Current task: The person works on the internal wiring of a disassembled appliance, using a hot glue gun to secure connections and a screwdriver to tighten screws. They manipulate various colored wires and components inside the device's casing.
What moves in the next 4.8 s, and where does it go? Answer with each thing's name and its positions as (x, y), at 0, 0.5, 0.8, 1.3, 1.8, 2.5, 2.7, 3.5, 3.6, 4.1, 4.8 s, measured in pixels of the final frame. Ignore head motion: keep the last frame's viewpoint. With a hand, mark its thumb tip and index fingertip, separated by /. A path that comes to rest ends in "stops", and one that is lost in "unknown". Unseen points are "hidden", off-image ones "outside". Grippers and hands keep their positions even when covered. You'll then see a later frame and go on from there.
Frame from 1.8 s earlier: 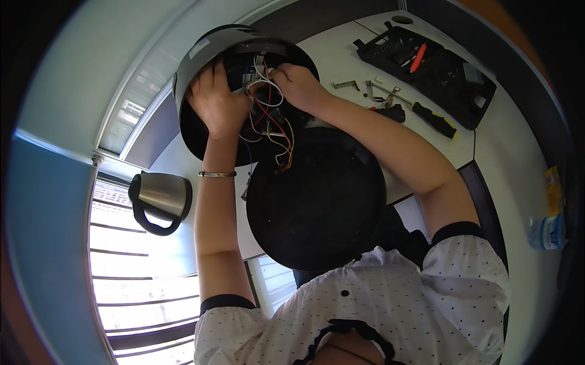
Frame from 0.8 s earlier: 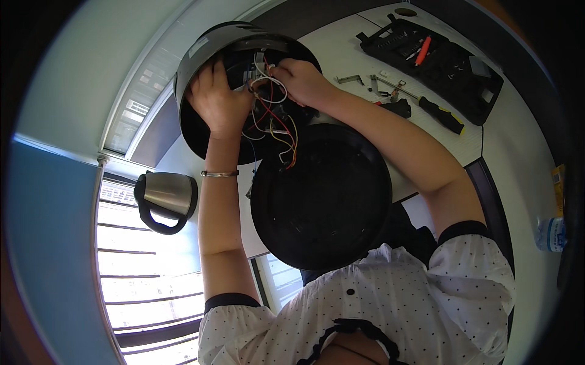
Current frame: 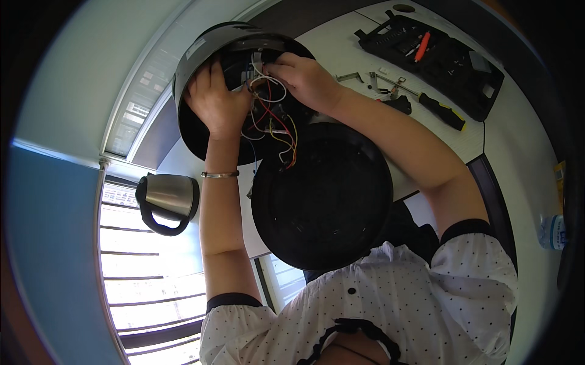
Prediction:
left hand: (255, 76)/(219, 56) (250, 79)/(219, 59) (253, 78)/(219, 58) (248, 78)/(222, 57) (245, 76)/(219, 56) (243, 81)/(217, 59) (245, 81)/(216, 60) (245, 84)/(217, 59) (243, 85)/(215, 59) (233, 87)/(212, 62) (241, 82)/(215, 58)
right hand: (273, 76)/(266, 68) (276, 76)/(271, 64) (277, 76)/(273, 65) (326, 78)/(322, 65) (447, 116)/(444, 109) (439, 84)/(436, 80) (406, 93)/(396, 89) (405, 36)/(403, 31) (410, 40)/(409, 36) (448, 39)/(449, 36) (399, 97)/(390, 93)

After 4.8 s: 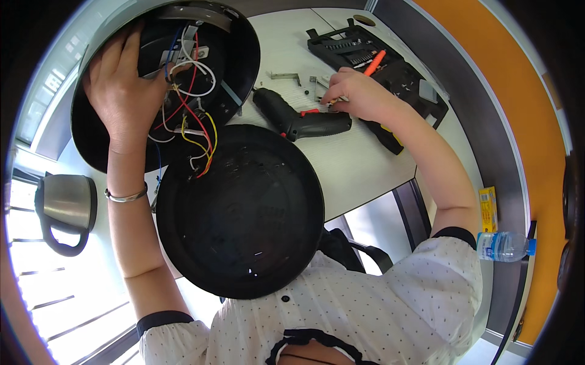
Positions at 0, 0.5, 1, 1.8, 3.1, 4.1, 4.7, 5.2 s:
black and red cordless screwdriver: (297, 121) (297, 121) (287, 119) (306, 107) hidden (282, 107) stops
left hand: (163, 62)/(146, 24) (169, 60)/(147, 23) (160, 59)/(135, 32) (167, 59)/(149, 22) stops
right hand: (335, 108)/(327, 102) (325, 92)/(320, 84) (281, 108)/(278, 91) (327, 128)/(330, 112) unknown

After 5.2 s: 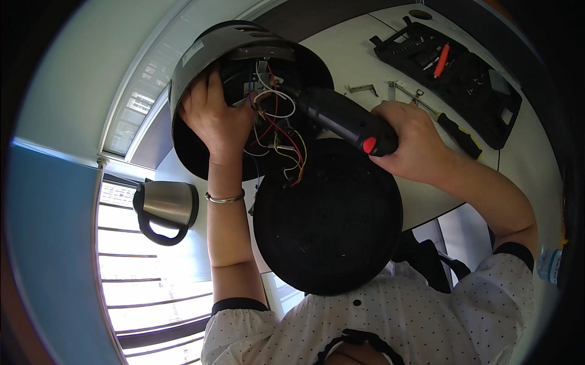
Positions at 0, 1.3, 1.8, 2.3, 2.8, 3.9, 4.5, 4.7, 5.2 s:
black and red cordless screwdriver: (350, 120) (362, 111) (354, 113) (354, 119) (349, 120) (369, 112) (449, 173) (430, 155) (399, 127)
right hand: (370, 147)/(375, 125) (378, 145)/(384, 129) (377, 145)/(375, 125) (372, 149)/(378, 131) (368, 150)/(372, 128) (393, 148)/(393, 129) (466, 196)/(475, 182) (445, 180)/(455, 163) (404, 157)/(420, 134)

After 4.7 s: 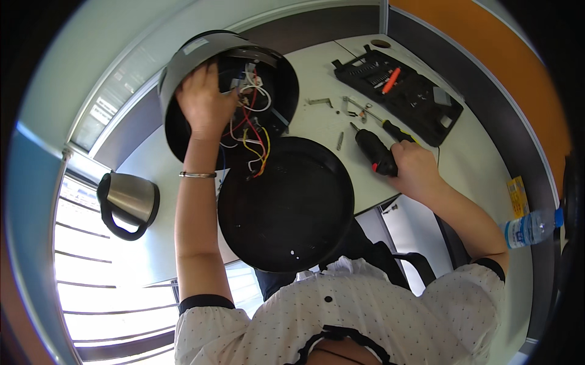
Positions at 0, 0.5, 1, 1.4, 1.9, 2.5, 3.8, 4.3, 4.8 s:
black and red cordless screwdriver: (377, 153) (350, 132) (351, 138) stops
right hand: (392, 175)/(399, 159) (354, 158)/(368, 138) (291, 113)/(292, 102) (254, 90)/(255, 82) (257, 91)/(254, 83) (258, 90)/(252, 83) (267, 70)/(267, 47) (268, 62)/(257, 43) (265, 61)/(253, 45)

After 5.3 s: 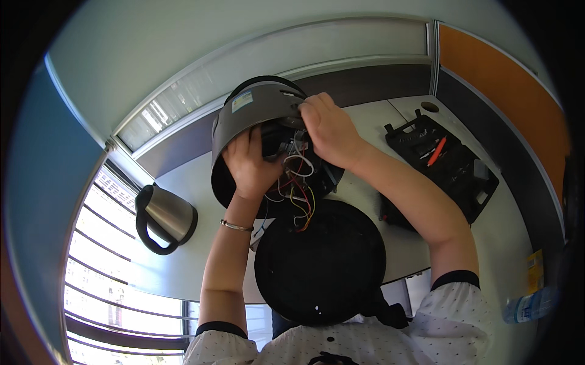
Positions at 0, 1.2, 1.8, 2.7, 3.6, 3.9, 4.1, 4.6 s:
gray rice cooker body with wiring: (278, 146) (279, 146) (275, 154) (276, 151) (278, 154) stops
left hand: (285, 150)/(259, 121) (303, 154)/(276, 112) (276, 169)/(255, 142) (276, 179)/(253, 153) (267, 174)/(254, 162) (268, 173)/(258, 164) stops
right hand: (308, 127)/(304, 115) (334, 128)/(320, 109) (336, 123)/(322, 104) (335, 118)/(326, 100) stops

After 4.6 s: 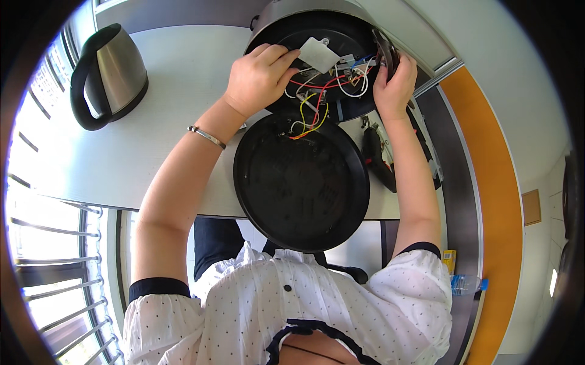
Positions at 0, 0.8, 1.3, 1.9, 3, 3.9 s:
gray rice cooker body with wiring: (320, 57) (325, 49) (322, 54) (314, 59) (323, 53) (338, 54)
flat metal bracket: (242, 127) hidden hidden (230, 135) (211, 118) hidden
left hand: (295, 68)/(298, 53) (302, 75)/(310, 55) (270, 112)/(272, 81) (221, 139)/(219, 120) (196, 108)/(191, 112) (344, 74)/(340, 58)

